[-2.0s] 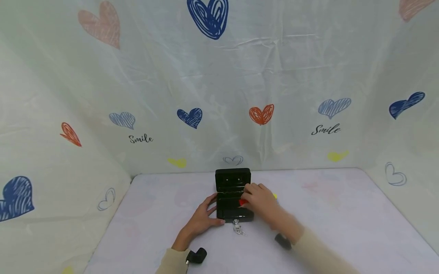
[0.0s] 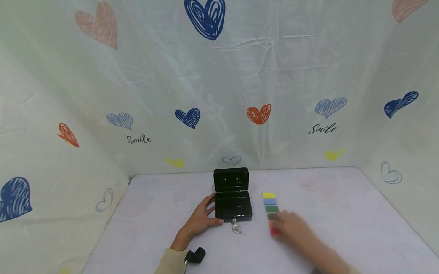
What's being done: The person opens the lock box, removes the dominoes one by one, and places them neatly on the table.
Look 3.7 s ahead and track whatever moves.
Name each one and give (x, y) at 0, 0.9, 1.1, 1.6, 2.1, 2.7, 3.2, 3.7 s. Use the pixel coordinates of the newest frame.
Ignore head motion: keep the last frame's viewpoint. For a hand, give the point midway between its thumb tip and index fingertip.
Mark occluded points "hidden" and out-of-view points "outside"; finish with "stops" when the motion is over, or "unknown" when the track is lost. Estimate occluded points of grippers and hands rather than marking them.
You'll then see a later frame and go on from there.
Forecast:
right hand: (275, 234) (274, 235) (274, 235) (276, 233) (282, 224) (294, 216) (300, 212) (304, 206)

